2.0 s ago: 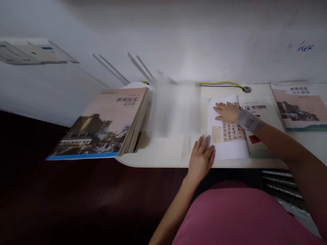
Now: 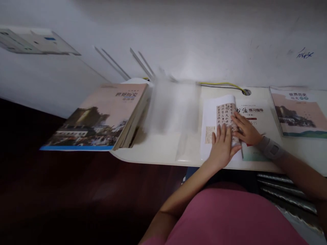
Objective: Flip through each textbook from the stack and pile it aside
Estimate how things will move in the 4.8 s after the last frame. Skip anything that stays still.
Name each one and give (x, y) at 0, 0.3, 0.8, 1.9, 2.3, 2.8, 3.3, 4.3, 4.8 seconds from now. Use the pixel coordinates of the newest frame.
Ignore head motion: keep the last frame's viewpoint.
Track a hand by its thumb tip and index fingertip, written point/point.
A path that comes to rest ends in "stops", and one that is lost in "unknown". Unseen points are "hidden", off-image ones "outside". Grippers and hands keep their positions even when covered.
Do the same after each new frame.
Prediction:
white and green calligraphy textbook: (239, 129) (239, 128) (237, 128) (235, 128) (236, 128) (235, 128) stops
left hand: (239, 147)/(231, 127) (242, 149)/(231, 130) (239, 149)/(229, 131) (235, 147)/(223, 130) (248, 154)/(233, 133) (244, 154)/(229, 134) (243, 153)/(227, 133) (240, 153)/(225, 133) (240, 152)/(224, 133)
right hand: (233, 132)/(231, 116) (238, 123)/(236, 112) (240, 123)/(237, 115) (239, 123)/(238, 115) (242, 133)/(241, 123) (243, 139)/(244, 127) stops

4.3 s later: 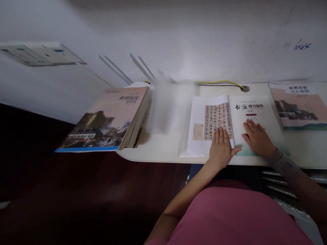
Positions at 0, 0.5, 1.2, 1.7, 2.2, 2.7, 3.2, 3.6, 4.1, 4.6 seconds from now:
left hand: (241, 149)/(225, 130) (240, 149)/(224, 131) (241, 146)/(226, 127) (240, 141)/(228, 125) (240, 141)/(226, 125) (240, 142)/(226, 126) (235, 151)/(223, 132) (233, 150)/(222, 133) (197, 140)/(184, 128) (203, 149)/(190, 134)
right hand: (243, 135)/(244, 124) (243, 135)/(244, 124) (243, 135)/(243, 124) (242, 134)/(242, 123) (242, 134)/(243, 123) (243, 135)/(243, 124) (219, 107)/(222, 99) (217, 111)/(222, 101) (204, 129)/(204, 118) (184, 141)/(179, 126)

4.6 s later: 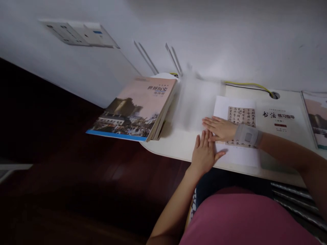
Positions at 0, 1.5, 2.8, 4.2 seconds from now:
white and green calligraphy textbook: (257, 133) (258, 134) (287, 131) (275, 135)
clear plastic book cover: (256, 133) (258, 134) (288, 132) (274, 135)
left hand: (225, 152)/(212, 134) (205, 150)/(207, 143) (296, 139)/(282, 118) (288, 118)/(274, 104)

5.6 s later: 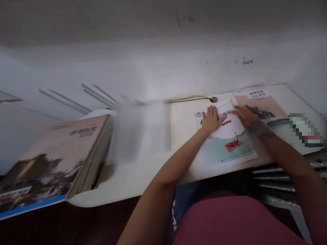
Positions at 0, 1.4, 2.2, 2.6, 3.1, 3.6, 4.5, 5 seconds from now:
white and green calligraphy textbook: (224, 132) (224, 134) (222, 135) (221, 133) (222, 136) (222, 138) (230, 131) (263, 111)
clear plastic book cover: (225, 132) (224, 134) (222, 135) (221, 133) (222, 136) (222, 138) (230, 131) (263, 111)
left hand: (224, 116)/(215, 107) (252, 158)/(253, 141) (240, 184)/(248, 160) (242, 178)/(246, 153) (204, 119)/(197, 113) (209, 163)/(207, 150) (218, 159)/(214, 146) (251, 125)/(251, 116)

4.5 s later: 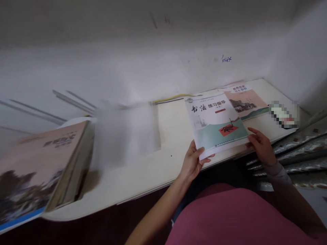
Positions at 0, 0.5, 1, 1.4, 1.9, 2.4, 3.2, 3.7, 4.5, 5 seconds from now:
white and green calligraphy textbook: (216, 122) (245, 103) (243, 99) stops
clear plastic book cover: (216, 122) (245, 103) (243, 99) stops
clear plastic book cover: hidden hidden hidden hidden (125, 134) (121, 135) (117, 133) (113, 114) (190, 137) (191, 137)
left hand: (206, 149)/(202, 139) (235, 117)/(235, 109) (234, 114)/(234, 110) (234, 114)/(232, 108) (207, 123)/(210, 112) (152, 147)/(148, 138) (139, 145)/(141, 142) (128, 164)/(129, 162) (143, 179)/(149, 172) (163, 156)/(159, 145)
right hand: (249, 136)/(248, 129) (270, 110)/(271, 109) (266, 106)/(267, 104) (268, 109)/(264, 107) (224, 117)/(219, 107) (194, 144)/(191, 132) (191, 144)/(188, 134) (177, 137)/(183, 116) (231, 144)/(222, 141) (218, 142)/(215, 130)

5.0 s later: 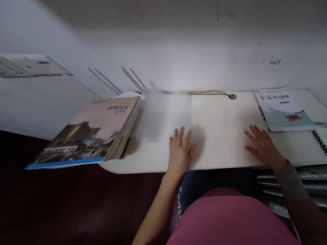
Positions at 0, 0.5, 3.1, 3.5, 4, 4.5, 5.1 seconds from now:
clear plastic book cover: (222, 133) (226, 133) (221, 133) (218, 133) (206, 133) (201, 134) (194, 136)
pink world history atlas with blue stripe: (89, 131) (89, 131) (247, 126) (243, 129) (244, 129) (216, 116) (205, 131)
left hand: (192, 143)/(191, 132) (225, 136)/(220, 122) (215, 146)/(216, 139) (212, 149)/(206, 135) (183, 137)/(179, 128) (174, 139)/(174, 130) (171, 143)/(175, 133)
right hand: (246, 145)/(243, 132) (241, 130)/(240, 119) (257, 151)/(257, 140) (255, 148)/(255, 142) (255, 148)/(253, 144) (211, 143)/(209, 126) (183, 156)/(178, 147)

